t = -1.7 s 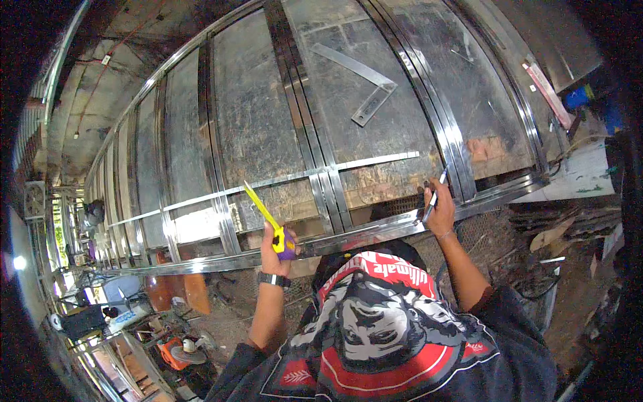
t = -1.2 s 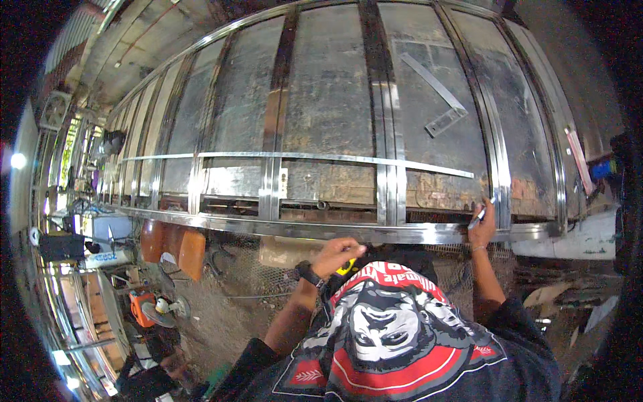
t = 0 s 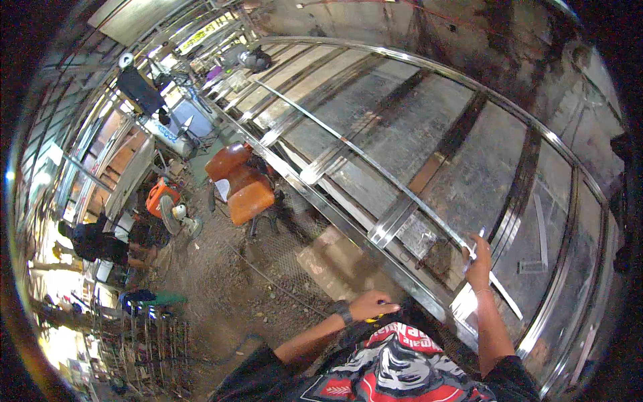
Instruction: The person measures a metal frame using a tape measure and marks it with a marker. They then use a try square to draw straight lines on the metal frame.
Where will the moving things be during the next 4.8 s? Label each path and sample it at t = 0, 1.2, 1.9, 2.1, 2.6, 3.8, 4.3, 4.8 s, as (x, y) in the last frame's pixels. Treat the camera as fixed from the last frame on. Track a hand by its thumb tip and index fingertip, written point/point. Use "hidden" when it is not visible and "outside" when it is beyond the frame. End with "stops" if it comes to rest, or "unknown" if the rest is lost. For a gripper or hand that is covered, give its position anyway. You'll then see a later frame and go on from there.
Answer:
purple and yellow tape measure: (373, 320) (327, 313) hidden hidden hidden hidden hidden hidden
white marker pen: (474, 248) (483, 257) (537, 261) hidden hidden (551, 309) (354, 98) (289, 84)
long thin metal strip: (364, 156) (384, 171) (364, 145) (363, 155) (398, 141) hidden hidden (217, 14)
left hand: (397, 309)/(387, 309) (335, 296)/(332, 299) (357, 160)/(359, 138) (371, 157)/(368, 151) (405, 156)/(410, 149) (423, 9)/(419, 8) unknown
right hand: (466, 247)/(473, 236) (482, 255)/(486, 243) (545, 253)/(540, 247) (558, 247)/(554, 253) (565, 274)/(569, 263) (564, 235)/(573, 229) (343, 92)/(352, 81) (275, 88)/(285, 71)

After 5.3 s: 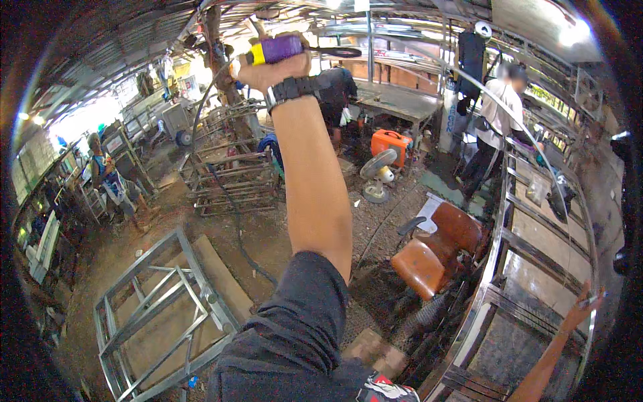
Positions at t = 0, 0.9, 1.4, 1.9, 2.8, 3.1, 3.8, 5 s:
purple and yellow tape measure: (276, 49) (325, 172) (439, 175) (552, 287) (461, 357) (428, 376) outside outside
white marker pen: (593, 298) hidden hidden hidden hidden outside outside hidden
long thin metal strip: (442, 62) (386, 161) (499, 183) (558, 316) outside outside outside outside
left hand: (231, 49)/(245, 38) (309, 144)/(319, 148) (445, 147)/(447, 149) (571, 271)/(570, 270) (478, 354)/(475, 355) (445, 383)/(439, 381) outside outside

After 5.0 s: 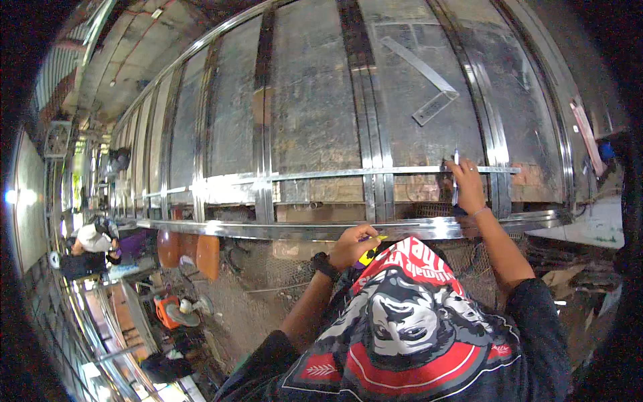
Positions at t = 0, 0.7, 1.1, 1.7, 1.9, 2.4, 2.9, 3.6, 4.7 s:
purple and yellow tape measure: (368, 256) (344, 245) (333, 243) (340, 232) (373, 210) (457, 185) (458, 158) stops
white marker pen: (455, 179) (467, 158) (471, 121) (444, 165) (450, 165) (508, 183) (520, 161) (533, 170) (527, 175)
long thin metal strip: (291, 176) (270, 156) (264, 162) (324, 166) (343, 164) (381, 157) (389, 158) (389, 162) (381, 162)
left hand: (378, 242)/(377, 239) (351, 233)/(349, 230) (340, 230)/(339, 228) (352, 218)/(351, 219) (385, 198)/(383, 198) (471, 174)/(460, 171) (458, 158)/(454, 154) (461, 161)/(462, 159) (462, 162)/(464, 159)
right hand: (452, 180)/(448, 164) (454, 158)/(453, 152) (459, 129)/(463, 126) (437, 155)/(438, 150) (442, 159)/(446, 147) (498, 169)/(500, 165) (510, 153)/(511, 152) (526, 156)/(523, 153) (513, 168)/(513, 167)

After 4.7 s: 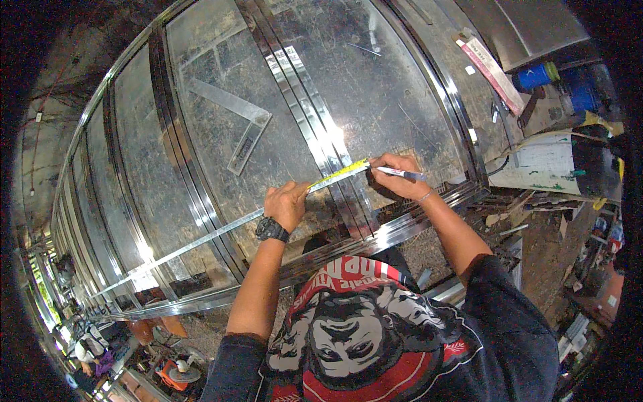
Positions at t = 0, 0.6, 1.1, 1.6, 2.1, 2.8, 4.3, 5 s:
purple and yellow tape measure: (306, 190) (307, 190) (310, 188) (310, 190) (312, 189) (307, 191) (324, 184) (324, 183)
left hand: (305, 192)/(309, 187) (306, 192)/(309, 187) (307, 192)/(309, 187) (309, 192)/(310, 186) (311, 191)/(309, 189) (312, 189)/(308, 177) (319, 189)/(320, 184) (319, 189)/(322, 182)
right hand: (375, 173)/(377, 169) (377, 171)/(378, 168) (379, 157)/(379, 147) (372, 160)/(368, 151) (377, 157)/(374, 150) (377, 157)/(373, 150) (367, 175)/(374, 173) (365, 178)/(373, 175)

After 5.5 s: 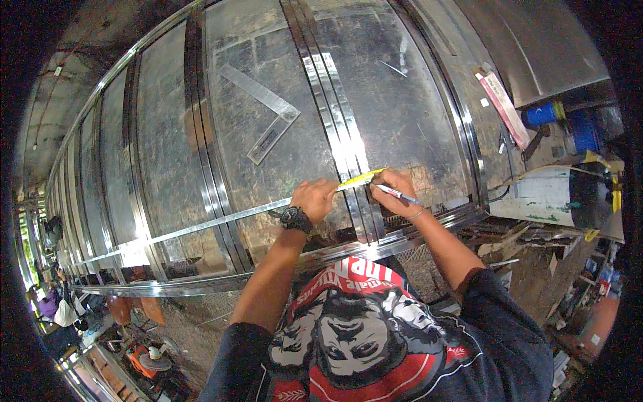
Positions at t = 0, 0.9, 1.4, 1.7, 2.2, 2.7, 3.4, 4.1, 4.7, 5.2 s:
purple and yellow tape measure: (339, 187) (339, 187) (338, 186) (314, 203) (261, 203) (246, 189) (239, 186) stops
white marker pen: (395, 193) (393, 196) (419, 174) (422, 182) (336, 169) (272, 161) (391, 236) (398, 237) (390, 242) (388, 242)
long thin metal strip: (226, 219) (226, 219) (226, 219) (226, 219) (226, 219) (226, 219) (226, 219) (286, 206) (297, 217) (296, 218)
steel try square: (271, 102) (271, 102) (271, 102) (271, 102) (271, 102) (275, 103) (363, 150) (370, 164) (370, 155) (367, 152)
left hand: (333, 192)/(335, 186) (333, 192)/(336, 186) (333, 190)/(334, 185) (311, 186)/(311, 180) (233, 166)/(230, 163) (244, 148)/(233, 138) (322, 241)/(328, 202) (360, 183)/(358, 183) (378, 186)/(360, 192) (375, 184)/(367, 188)
right hand: (373, 190)/(380, 187) (370, 191)/(376, 189) (400, 154)/(398, 147) (410, 156)/(409, 148) (320, 153)/(319, 136) (263, 150)/(256, 143) (386, 205)/(404, 206) (385, 216)/(399, 213) (378, 214)/(393, 209) (383, 214)/(392, 209)

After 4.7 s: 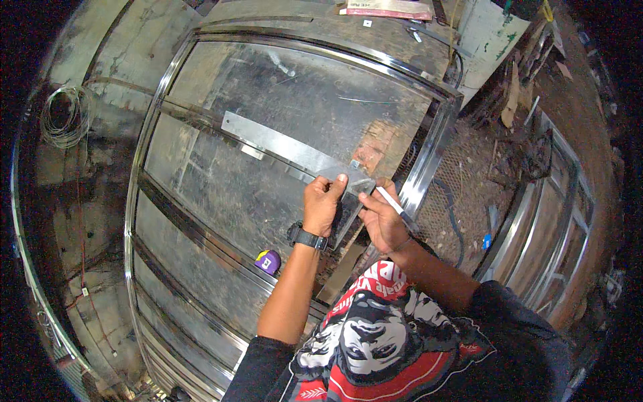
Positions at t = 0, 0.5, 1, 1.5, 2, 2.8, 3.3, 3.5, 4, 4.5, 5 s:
white marker pen: (395, 205) (395, 206) (408, 194) (399, 190) (402, 195) (389, 209) stops
long thin metal strip: (327, 246) (327, 248) (330, 244) (276, 300) (261, 328) (254, 339) stops
steel try square: (316, 163) (314, 162) (315, 162) (313, 160) (312, 160) (303, 172) stops
left hand: (346, 176)/(339, 192) (343, 176)/(343, 183) (345, 178)/(346, 179) (348, 180)/(349, 178) (347, 179)/(347, 178) (333, 192)/(333, 190) (332, 191)/(332, 190) (332, 190)/(331, 192) (334, 188)/(333, 189) stops
right hand: (364, 195)/(374, 179) (369, 191)/(374, 180) (374, 182)/(374, 176) (367, 182)/(367, 175) (376, 181)/(380, 172) (356, 196)/(361, 191) (354, 198)/(359, 193) (353, 198)/(359, 193) (357, 197)/(362, 191) stops

